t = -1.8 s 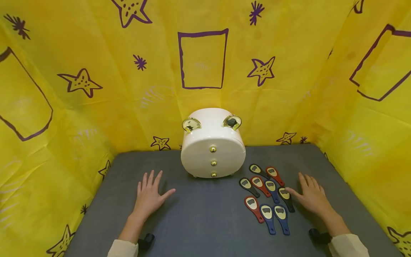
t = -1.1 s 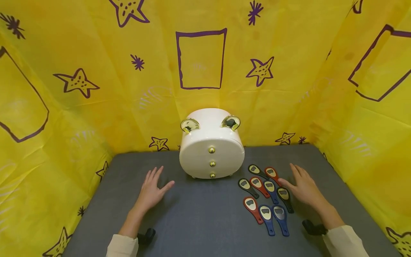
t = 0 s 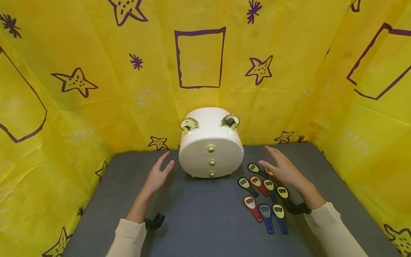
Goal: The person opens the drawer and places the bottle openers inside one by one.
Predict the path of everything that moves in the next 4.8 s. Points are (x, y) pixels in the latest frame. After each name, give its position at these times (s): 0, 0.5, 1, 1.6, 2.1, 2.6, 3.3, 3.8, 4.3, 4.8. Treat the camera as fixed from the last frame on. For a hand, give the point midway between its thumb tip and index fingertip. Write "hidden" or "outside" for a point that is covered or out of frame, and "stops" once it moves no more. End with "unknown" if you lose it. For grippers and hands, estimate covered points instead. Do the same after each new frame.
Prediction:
white drawer with gold knob: (211, 145) (211, 145) (211, 145) (211, 145) (211, 145) (211, 145) (211, 155) (213, 162) (213, 167) (213, 169)
left hand: (168, 157) (171, 149) (175, 143) (181, 137) (182, 138) stops
right hand: (262, 154) (252, 149) (242, 148) (222, 153) (208, 154) (207, 151) (208, 169) (210, 184) (210, 192) (210, 196)

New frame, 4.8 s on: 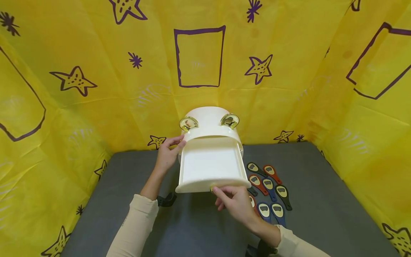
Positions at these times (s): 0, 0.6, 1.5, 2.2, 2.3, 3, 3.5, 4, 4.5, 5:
right hand: (210, 195) (210, 198) (211, 199) (211, 188) (213, 185) (212, 189) (237, 199) (262, 169) (278, 178) (277, 182)

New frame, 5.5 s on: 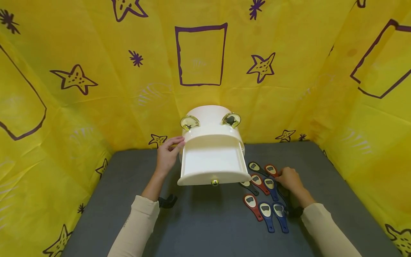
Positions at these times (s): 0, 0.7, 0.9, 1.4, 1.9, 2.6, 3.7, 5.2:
red bottle opener: (274, 172) (274, 171) (276, 165) (277, 143) (263, 131) (228, 135) (202, 165) (201, 164)
right hand: (277, 180) (278, 178) (280, 171) (281, 150) (267, 139) (233, 144) (205, 159) (259, 156)

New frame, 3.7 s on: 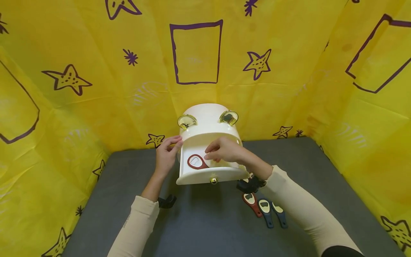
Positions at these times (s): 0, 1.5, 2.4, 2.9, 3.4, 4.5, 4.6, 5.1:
black bottle opener: (256, 166) (256, 166) (255, 165) (256, 165) (256, 165) (264, 149) (266, 146) (269, 134)
right hand: (203, 157) (257, 153) (258, 171) (258, 170) (257, 171) (266, 153) (268, 150) (271, 138)

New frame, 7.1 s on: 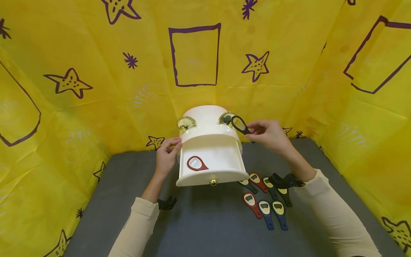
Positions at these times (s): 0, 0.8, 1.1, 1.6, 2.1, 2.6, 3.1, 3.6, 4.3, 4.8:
black bottle opener: (242, 127) (220, 146) (216, 151) (210, 158) stops
blue bottle opener: (280, 214) (280, 214) (280, 214) (280, 214) (280, 214) (280, 214) (280, 214) (280, 214) (280, 214) (278, 206)
right hand: (246, 133) (223, 151) (218, 155) (213, 157) (225, 149) (246, 153) (256, 165) (267, 184) (278, 221) (281, 216)

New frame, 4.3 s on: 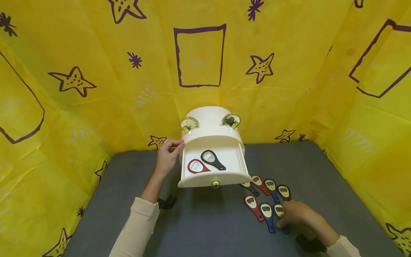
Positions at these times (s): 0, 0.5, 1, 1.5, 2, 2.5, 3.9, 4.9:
blue bottle opener: (280, 215) (280, 209) (278, 204) (277, 205) (280, 189) (278, 174) (243, 149) (229, 152)
right hand: (280, 225) (283, 219) (285, 215) (281, 213) (284, 197) (281, 182) (247, 156) (231, 156)

